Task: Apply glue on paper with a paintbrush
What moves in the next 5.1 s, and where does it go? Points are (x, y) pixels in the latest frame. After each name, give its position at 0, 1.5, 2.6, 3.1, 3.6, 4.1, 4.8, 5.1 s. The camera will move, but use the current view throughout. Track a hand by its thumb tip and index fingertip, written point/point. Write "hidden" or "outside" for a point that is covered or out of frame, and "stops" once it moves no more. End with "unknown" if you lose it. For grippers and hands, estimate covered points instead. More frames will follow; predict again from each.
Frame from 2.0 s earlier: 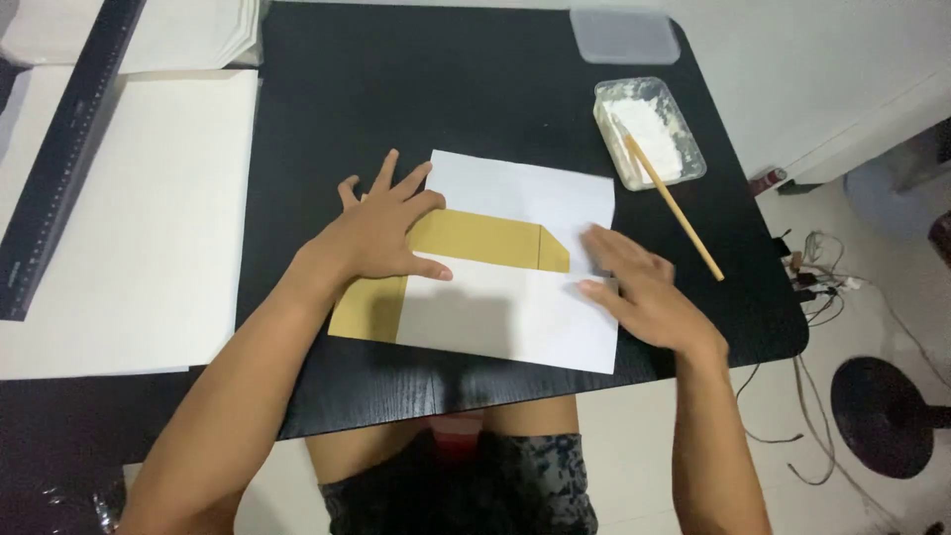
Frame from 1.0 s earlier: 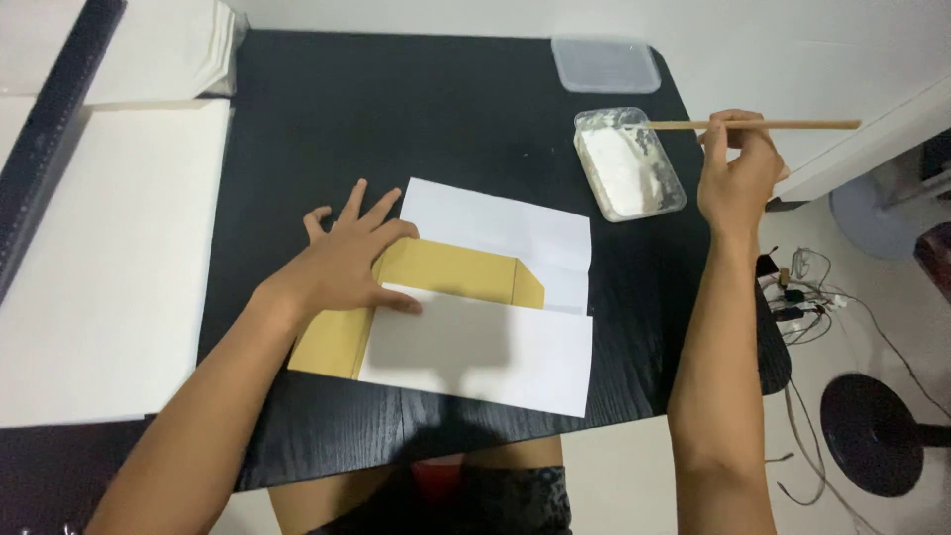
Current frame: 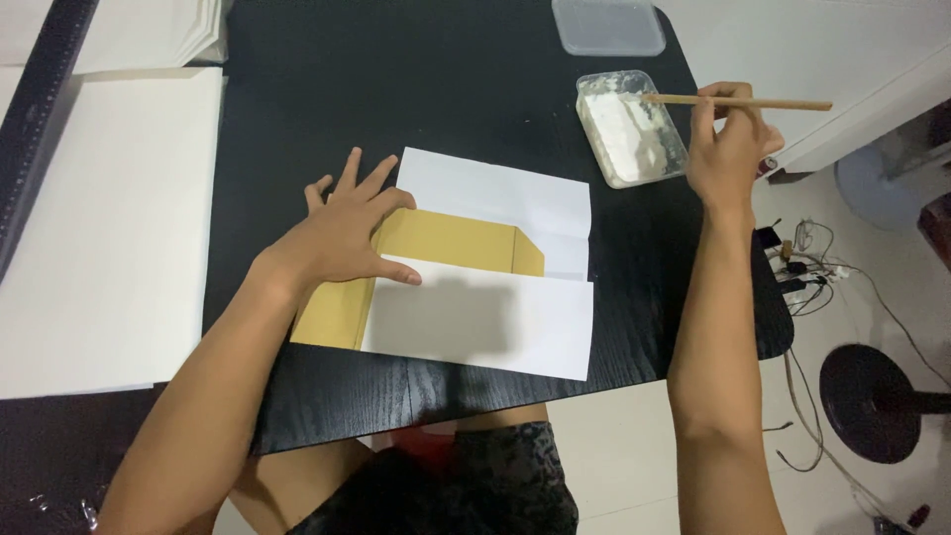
wooden paintbrush: (725, 101) (740, 93) (746, 95) (751, 94) (747, 93) (724, 97) (716, 99) (713, 105)
right hand: (707, 100)/(700, 102) (707, 94)/(696, 98) (716, 94)/(704, 97) (713, 92)/(705, 96) (714, 91)/(701, 95) (698, 91)/(683, 93) (693, 95)/(683, 86) (690, 98)/(679, 94)

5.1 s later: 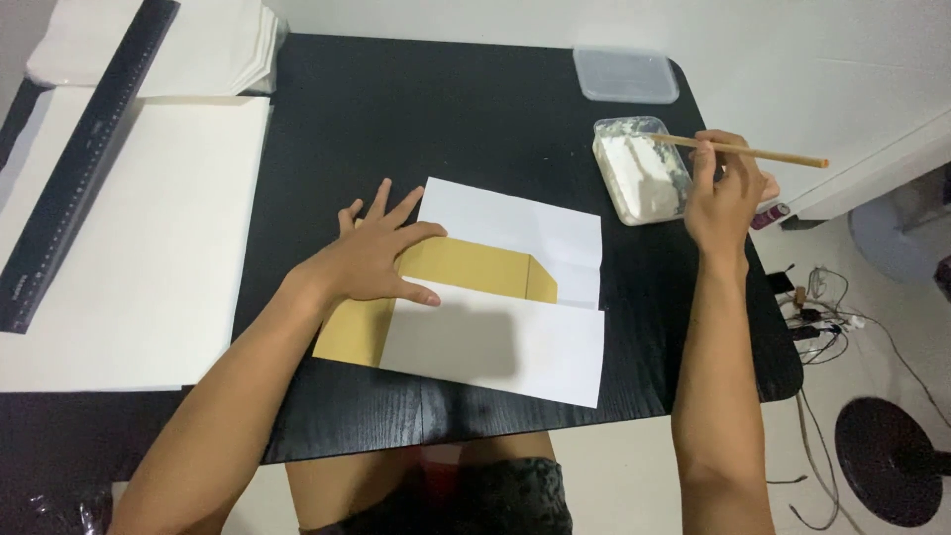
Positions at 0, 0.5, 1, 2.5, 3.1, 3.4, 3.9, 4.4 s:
wooden paintbrush: (730, 147) (732, 144) (728, 144) (746, 143) (754, 140) stops
right hand: (707, 140)/(696, 136) (712, 137)/(700, 134) (709, 138)/(696, 135) (721, 138)/(709, 141) (727, 135)/(714, 135) (728, 134)/(715, 135) (734, 134)/(715, 143) (732, 135)/(719, 135)

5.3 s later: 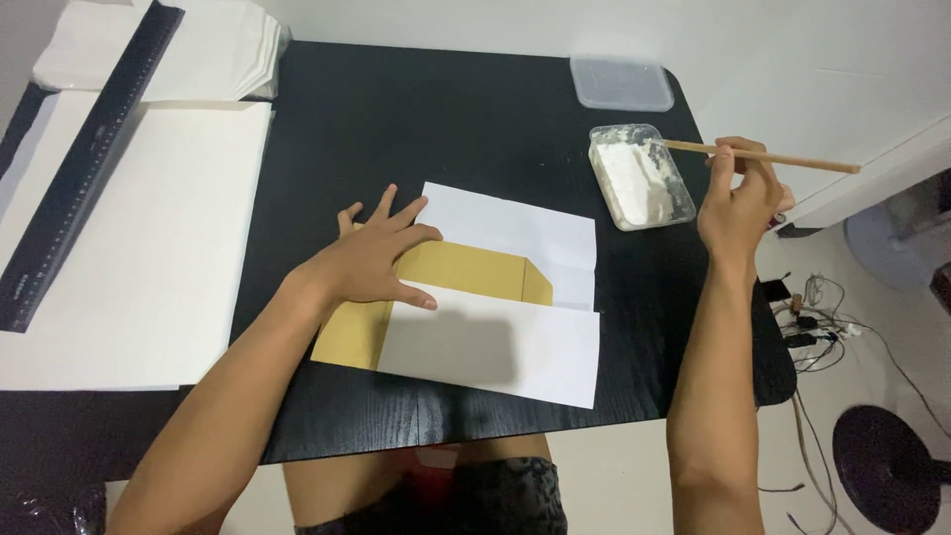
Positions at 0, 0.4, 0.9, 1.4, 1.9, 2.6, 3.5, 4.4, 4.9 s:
left hand: (436, 307)/(442, 244) (437, 307)/(442, 244) (439, 307)/(442, 244) (439, 307)/(441, 245) (438, 308)/(442, 245) (440, 308)/(444, 239) (440, 310)/(435, 210) (447, 310)/(441, 233) (443, 306)/(446, 241)

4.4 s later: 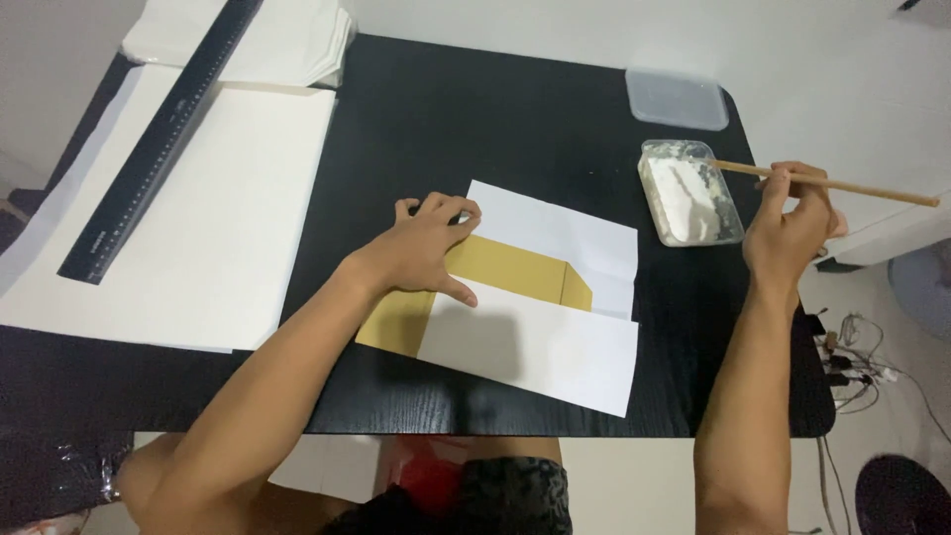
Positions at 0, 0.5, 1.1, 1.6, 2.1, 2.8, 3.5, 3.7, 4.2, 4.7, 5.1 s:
wooden paintbrush: (816, 180) (822, 178) (823, 179) (819, 180) (808, 176) (622, 171) (603, 182) (606, 184) (622, 191) (622, 189) (606, 198)
right hand: (786, 172)/(775, 170) (791, 169)/(780, 169) (790, 170)/(778, 169) (785, 171)/(775, 170) (774, 159)/(760, 156) (597, 169)/(586, 166) (576, 178)/(567, 175) (579, 182)/(569, 179) (592, 190)/(582, 185) (591, 185)/(585, 174) (576, 198)/(568, 188)

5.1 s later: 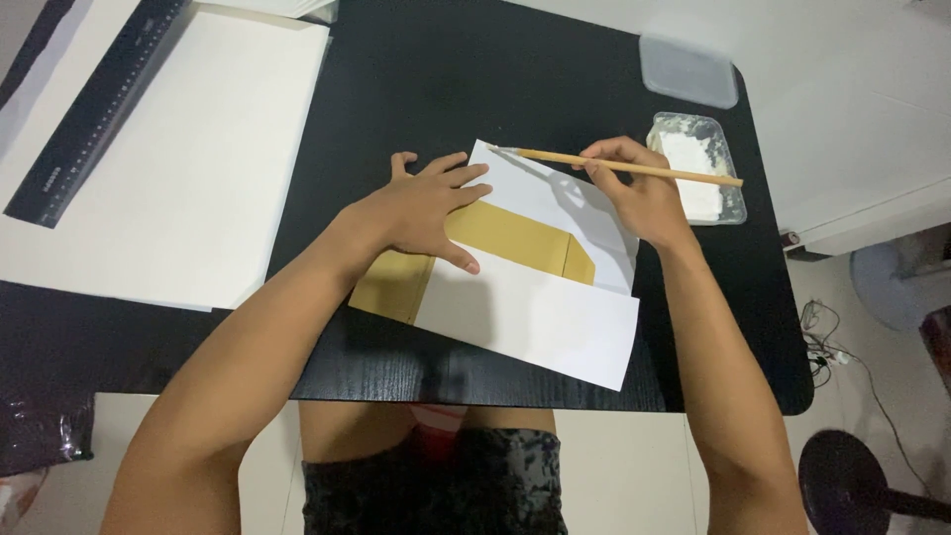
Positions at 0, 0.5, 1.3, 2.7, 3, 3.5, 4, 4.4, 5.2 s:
wooden paintbrush: (617, 165) (659, 173) (622, 152) (821, 153) (808, 159) (799, 155) (728, 146) (684, 151) (720, 177)
right hand: (585, 163)/(578, 152) (624, 177)/(613, 163) (585, 153)/(578, 145) (782, 150)/(768, 152) (770, 159)/(753, 160) (765, 154)/(749, 156) (684, 146)/(670, 145) (648, 152)/(632, 148) (685, 176)/(670, 177)

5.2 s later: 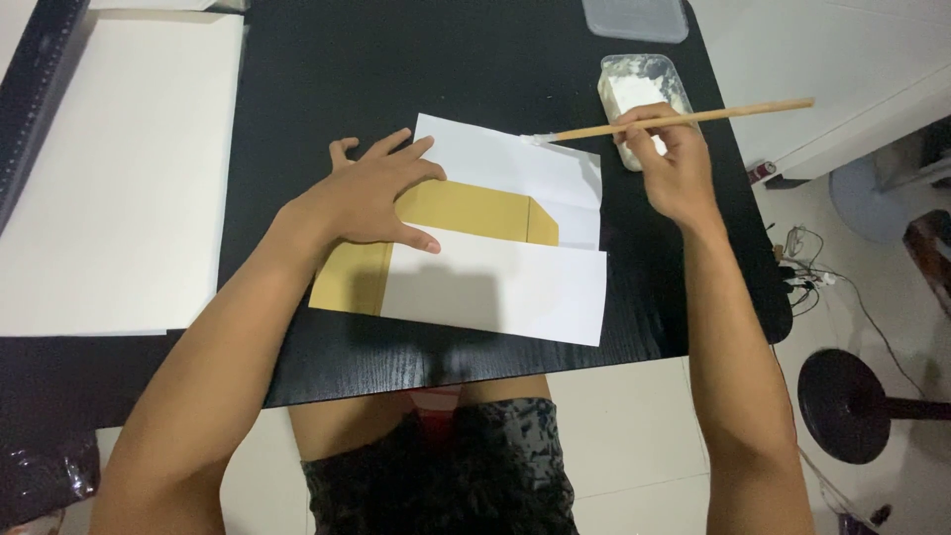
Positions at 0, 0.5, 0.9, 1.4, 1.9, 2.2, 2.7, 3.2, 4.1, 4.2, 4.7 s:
wooden paintbrush: (667, 120) (599, 79) (612, 98) (804, 95) (804, 100) (792, 105) (785, 104) (780, 105) (786, 105) (788, 105) (811, 113)
right hand: (632, 125)/(617, 128) (555, 86)/(548, 89) (567, 108)/(558, 115) (752, 85)/(749, 84) (762, 101)/(749, 102) (751, 107)/(737, 109) (748, 106)/(734, 105) (735, 112)/(722, 112) (751, 109)/(733, 114) (752, 110)/(735, 113) (771, 113)/(755, 113)

